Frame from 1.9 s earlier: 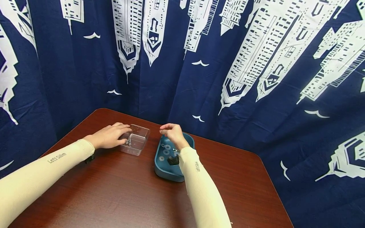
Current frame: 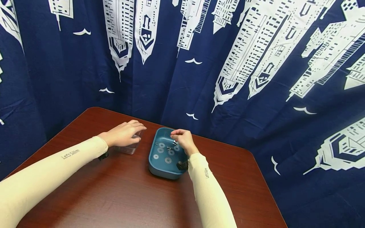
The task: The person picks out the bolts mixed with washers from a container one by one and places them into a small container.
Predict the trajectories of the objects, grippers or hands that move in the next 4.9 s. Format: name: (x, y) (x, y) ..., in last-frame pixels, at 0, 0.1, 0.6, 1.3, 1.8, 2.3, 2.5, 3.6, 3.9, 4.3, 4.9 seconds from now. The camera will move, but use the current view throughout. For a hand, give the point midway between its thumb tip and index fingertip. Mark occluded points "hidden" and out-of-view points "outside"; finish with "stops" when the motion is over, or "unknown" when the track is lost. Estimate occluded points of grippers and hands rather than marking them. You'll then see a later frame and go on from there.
left hand: (147, 133) (148, 134) (156, 136) (163, 141) stops
right hand: (175, 135) (175, 136) (175, 139) (173, 143) stops

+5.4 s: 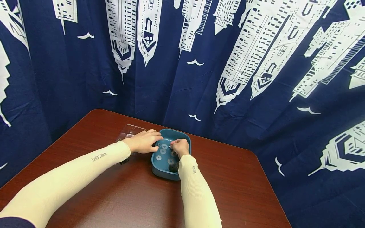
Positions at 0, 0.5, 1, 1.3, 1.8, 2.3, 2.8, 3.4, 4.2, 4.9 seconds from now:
small silver bolt: (171, 147) (170, 147) (170, 145) (170, 142) (170, 139) (169, 137) (167, 135) (164, 133) (157, 132) (151, 131)
left hand: (165, 143) (165, 143) (165, 143) (165, 143) (165, 143) (165, 142) (160, 139) (155, 136) (143, 132) (134, 130)
right hand: (174, 146) (174, 146) (175, 144) (174, 143) (175, 139) (174, 136) (171, 134) (168, 133) (161, 132) (155, 131)

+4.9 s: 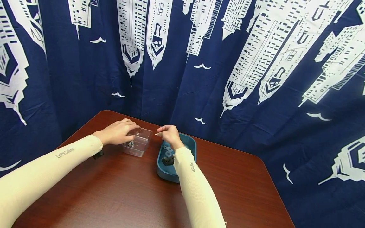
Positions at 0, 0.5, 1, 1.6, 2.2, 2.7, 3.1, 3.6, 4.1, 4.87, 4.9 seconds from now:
small silver bolt: (157, 133) (153, 132) (150, 133) (148, 133) (145, 133) (136, 144) (136, 144) (136, 144) (136, 144) hidden hidden
right hand: (161, 133) (158, 133) (155, 133) (153, 133) (150, 134) (152, 134) (154, 133) (158, 134) (162, 133) (168, 133) (168, 133)

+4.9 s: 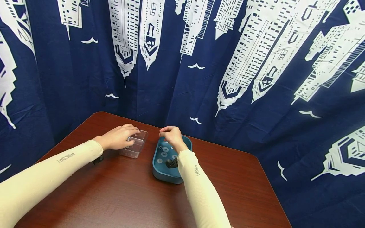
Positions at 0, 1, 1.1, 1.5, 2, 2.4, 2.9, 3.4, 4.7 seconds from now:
left hand: (141, 136) (153, 138) (154, 138) (159, 140) (166, 143) stops
right hand: (163, 133) (173, 135) (174, 135) (176, 136) (178, 138) (179, 139) (177, 140) (176, 141) (176, 146)

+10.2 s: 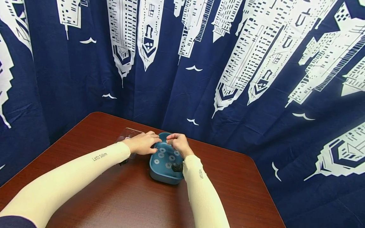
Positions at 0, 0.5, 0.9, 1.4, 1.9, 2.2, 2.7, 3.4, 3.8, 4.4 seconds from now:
small silver bolt: (167, 141) (165, 139) (163, 137) (160, 137) (156, 136) (153, 135) (149, 134) (143, 133) (142, 133) (139, 134)
left hand: (163, 146) (163, 146) (160, 144) (155, 141) (148, 138) (144, 136) (138, 134) (133, 134) (132, 135) (130, 136)
right hand: (171, 141) (169, 139) (166, 137) (163, 136) (159, 135) (156, 135) (152, 134) (147, 134) (146, 134) (144, 134)

